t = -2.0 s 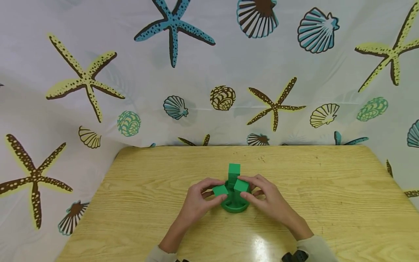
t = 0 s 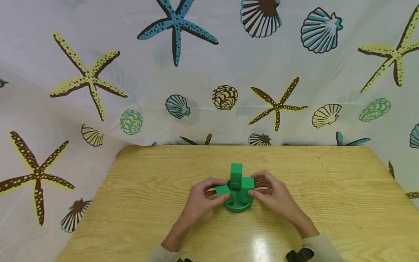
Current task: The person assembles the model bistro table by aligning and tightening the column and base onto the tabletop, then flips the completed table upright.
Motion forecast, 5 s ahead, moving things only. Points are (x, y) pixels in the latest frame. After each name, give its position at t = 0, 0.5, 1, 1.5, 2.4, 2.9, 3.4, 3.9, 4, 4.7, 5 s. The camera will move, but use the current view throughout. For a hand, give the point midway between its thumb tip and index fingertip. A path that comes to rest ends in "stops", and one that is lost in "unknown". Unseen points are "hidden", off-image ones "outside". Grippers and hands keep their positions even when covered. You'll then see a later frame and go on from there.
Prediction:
green round model tabletop: (238, 202) (238, 202) (238, 202) (238, 202) (238, 202) (238, 202) (237, 202) (237, 198) (237, 194) (237, 178) (236, 181)
green square table leg: (247, 188) (249, 188) (251, 190) (251, 192) (250, 193) (251, 193) (249, 197) (248, 185) (248, 180) (250, 159) (248, 160)
green square table leg: (224, 192) (224, 192) (224, 192) (224, 192) (224, 193) (225, 193) (222, 195) (223, 185) (223, 180) (224, 159) (223, 159)
left hand: (215, 183) (216, 183) (216, 183) (216, 183) (215, 184) (215, 184) (215, 190) (214, 186) (214, 182) (211, 174) (210, 174)
right hand: (235, 178) (233, 179) (240, 182) (235, 184) (234, 185) (234, 185) (232, 189) (233, 188) (233, 185) (238, 174) (237, 176)

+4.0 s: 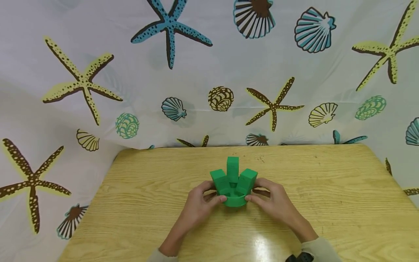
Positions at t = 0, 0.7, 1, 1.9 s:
green round model tabletop: (234, 196) (234, 180) (234, 183) (238, 184)
green square table leg: (246, 181) (247, 160) (245, 161) hidden
green square table leg: (221, 181) (220, 161) (220, 161) hidden
left hand: (212, 184) (208, 175) (207, 176) (211, 176)
right hand: (231, 186) (235, 176) (235, 177) (237, 173)

